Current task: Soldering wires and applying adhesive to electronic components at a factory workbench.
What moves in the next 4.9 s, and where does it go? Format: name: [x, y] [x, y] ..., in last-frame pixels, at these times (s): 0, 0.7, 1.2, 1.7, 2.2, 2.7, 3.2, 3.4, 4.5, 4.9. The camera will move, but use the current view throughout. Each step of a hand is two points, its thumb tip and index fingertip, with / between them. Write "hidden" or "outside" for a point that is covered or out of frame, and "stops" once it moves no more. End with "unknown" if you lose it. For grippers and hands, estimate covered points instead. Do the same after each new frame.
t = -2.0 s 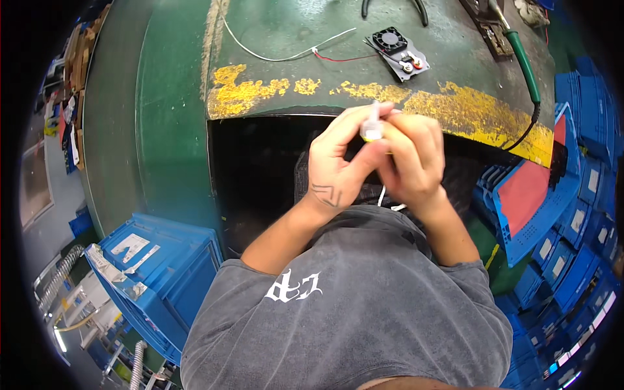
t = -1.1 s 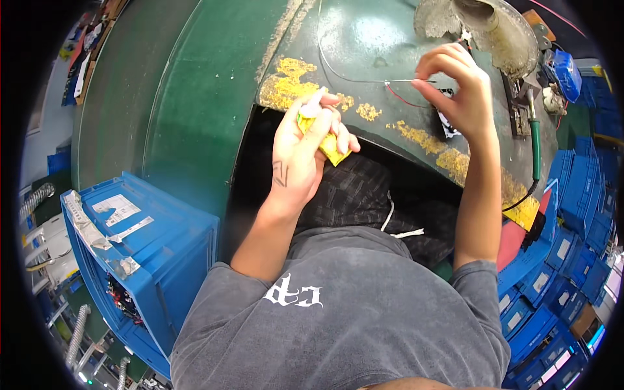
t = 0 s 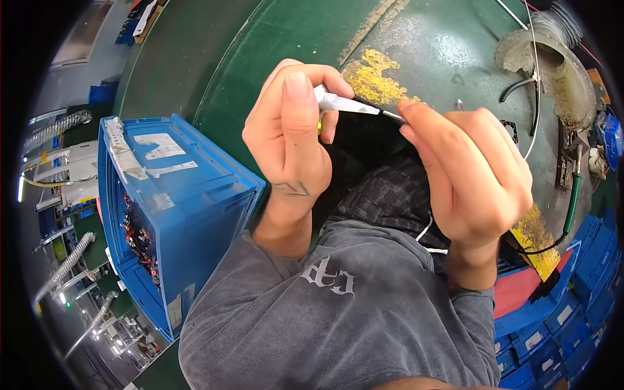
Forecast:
yellow glue tube with white nozzle: [325, 102] [344, 99] [345, 101] [239, 94] [411, 122] [489, 134] [502, 126] [492, 124] [445, 148] [448, 159]
thin silver solder wire: [538, 117] [537, 119] [537, 123] [451, 75] [448, 63] stops
left hand: [287, 74]/[340, 85] [310, 69]/[356, 83] [307, 69]/[354, 83] [209, 93]/[213, 51] [422, 98]/[427, 75] [501, 126]/[504, 135] [519, 133]/[516, 141] [510, 130]/[503, 139] [468, 149]/[450, 169] [468, 166]/[449, 179]
right hand: [413, 130]/[419, 108] [421, 128]/[429, 109] [424, 124]/[431, 109] [370, 105]/[359, 70] [456, 177]/[463, 157] [492, 237]/[497, 228] [507, 239]/[510, 230] [511, 242]/[513, 233] [476, 246]/[477, 237] [468, 245]/[469, 238]

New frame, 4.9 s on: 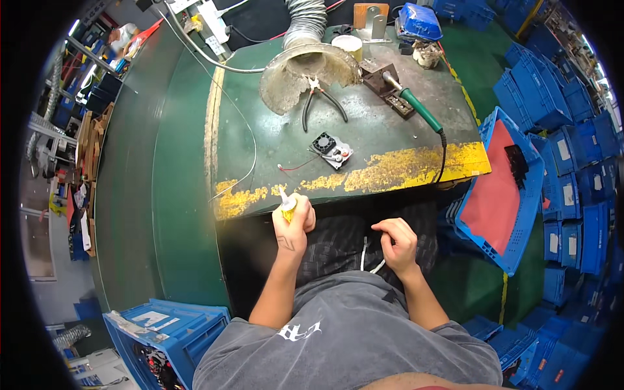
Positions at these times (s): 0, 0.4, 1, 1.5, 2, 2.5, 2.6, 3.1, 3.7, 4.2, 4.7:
yellow glue tube with white nozzle: [289, 208] [290, 214] [274, 195] [260, 189] [276, 191] [286, 188] [289, 187] [288, 180] [284, 180] [286, 183] [287, 187]
left hand: [304, 198]/[303, 217] [309, 202]/[305, 223] [282, 186]/[289, 188] [266, 179]/[277, 180] [282, 182]/[289, 182] [294, 181]/[299, 182] [294, 180]/[300, 181] [294, 174]/[300, 177] [292, 171]/[298, 175] [293, 174]/[299, 184] [294, 177]/[300, 188]
right hand: [386, 231]/[379, 227] [394, 234]/[387, 229] [370, 229]/[365, 225] [398, 225]/[389, 226] [345, 197]/[342, 205] [299, 213]/[319, 216] [291, 217]/[310, 219] [279, 215]/[292, 216] [275, 217]/[288, 219] [278, 221]/[291, 222] [286, 233]/[295, 229]

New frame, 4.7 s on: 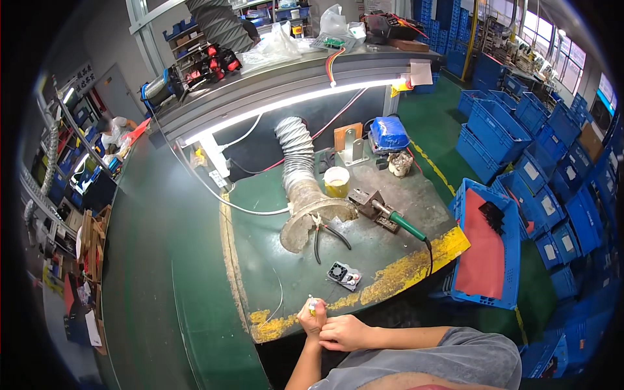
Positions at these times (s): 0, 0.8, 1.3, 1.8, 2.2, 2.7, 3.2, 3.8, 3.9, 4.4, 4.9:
yellow glue tube with white nozzle: [312, 307] [310, 307] [311, 301] [311, 303] [338, 318] [350, 328] [350, 328] [355, 327] stops
short red wire: hidden hidden [407, 25] [455, 170] [376, 281] [382, 291] [376, 290] [387, 290] [386, 290] [390, 291] [385, 286]
left hand: [318, 299]/[322, 305] [316, 298]/[324, 303] [315, 295]/[323, 300] [317, 295]/[325, 296] [347, 313]/[350, 317] [359, 322]/[356, 323] [355, 324]/[352, 323] [362, 324]/[355, 325] stops
right hand: [322, 343]/[329, 339] [423, 85]/[425, 87] [414, 33]/[419, 32] [448, 164]/[444, 170] [374, 283]/[369, 281] [379, 295]/[374, 292] [366, 303]/[366, 299] [365, 306]/[373, 302] [367, 303]/[375, 301] [365, 304]/[376, 302] [367, 297]/[376, 296]

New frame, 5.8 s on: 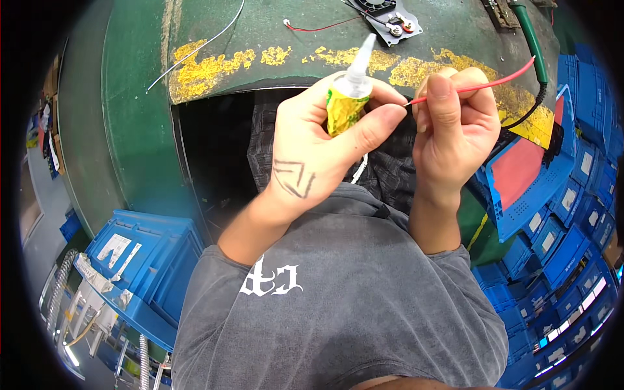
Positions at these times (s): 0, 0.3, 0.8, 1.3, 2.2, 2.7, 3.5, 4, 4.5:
yellow glue tube with white nozzle: [348, 99] [349, 97] [356, 101] [352, 108] [338, 125] [338, 137] [328, 116] [336, 112] [317, 112]
short red wire: [476, 88] [474, 89] [460, 83] [458, 90] [424, 115] [451, 164] [448, 148] [463, 131] [448, 118]
left hand: [395, 110]/[389, 100] [397, 112]/[392, 104] [392, 116]/[390, 114] [392, 130]/[390, 125] [368, 133]/[365, 134] [364, 151]/[366, 151] [349, 127]/[352, 135] [360, 116]/[358, 130] [346, 116]/[342, 127]
right hand: [433, 76]/[440, 94] [412, 86]/[426, 97] [412, 85]/[421, 99] [415, 90]/[415, 104] [436, 146]/[488, 124] [378, 162]/[380, 147] [365, 144]/[368, 133] [369, 126]/[367, 109] [360, 129]/[377, 123]

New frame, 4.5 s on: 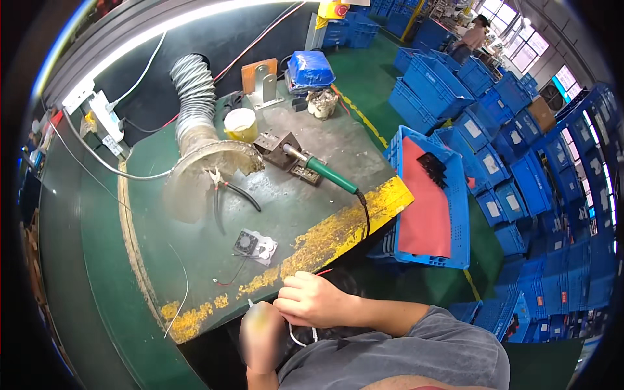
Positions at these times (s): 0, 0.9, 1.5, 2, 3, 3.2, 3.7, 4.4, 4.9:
yellow glue tube with white nozzle: [260, 319] [254, 311] [260, 305] [271, 316] [273, 313] stops
short red wire: [324, 273] [316, 268] [286, 278] [280, 298] [279, 298] [280, 297] [286, 294] stops
left hand: [276, 312]/[277, 319] [272, 304]/[273, 312] [266, 296]/[267, 301] [277, 311]/[269, 313] [279, 312]/[264, 314] [282, 314]/[267, 317] stops
right hand: [284, 316]/[288, 308] [278, 307]/[276, 300] [294, 277]/[286, 272] [288, 294]/[279, 289] [290, 292]/[280, 289] [289, 295]/[280, 288] [289, 297]/[291, 286] [292, 289]/[289, 279] [295, 294]/[289, 283]

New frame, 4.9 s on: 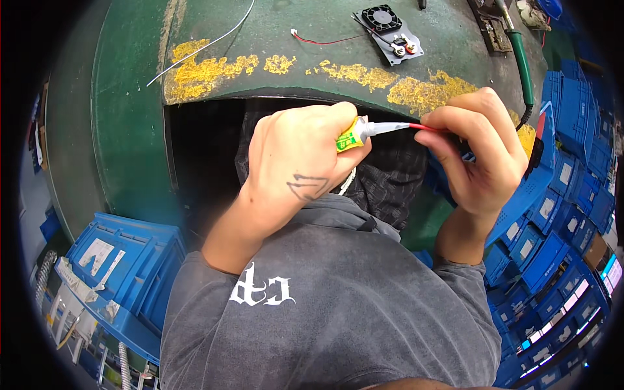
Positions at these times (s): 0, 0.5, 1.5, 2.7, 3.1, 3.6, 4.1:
short red wire: [419, 127] [418, 128] [417, 131] [419, 128] [433, 122] [425, 127] [416, 126]
left hand: [361, 131]/[337, 133] [361, 138]/[339, 134] [366, 140]/[341, 138] [366, 143]/[346, 139] [365, 140]/[343, 137] [370, 141]/[348, 138] [366, 138]/[344, 133]
right hand: [421, 132]/[439, 114] [427, 131]/[441, 117] [414, 134]/[435, 126] [419, 125]/[430, 113] [431, 121]/[445, 111] [423, 126]/[438, 115] [420, 130]/[434, 116]

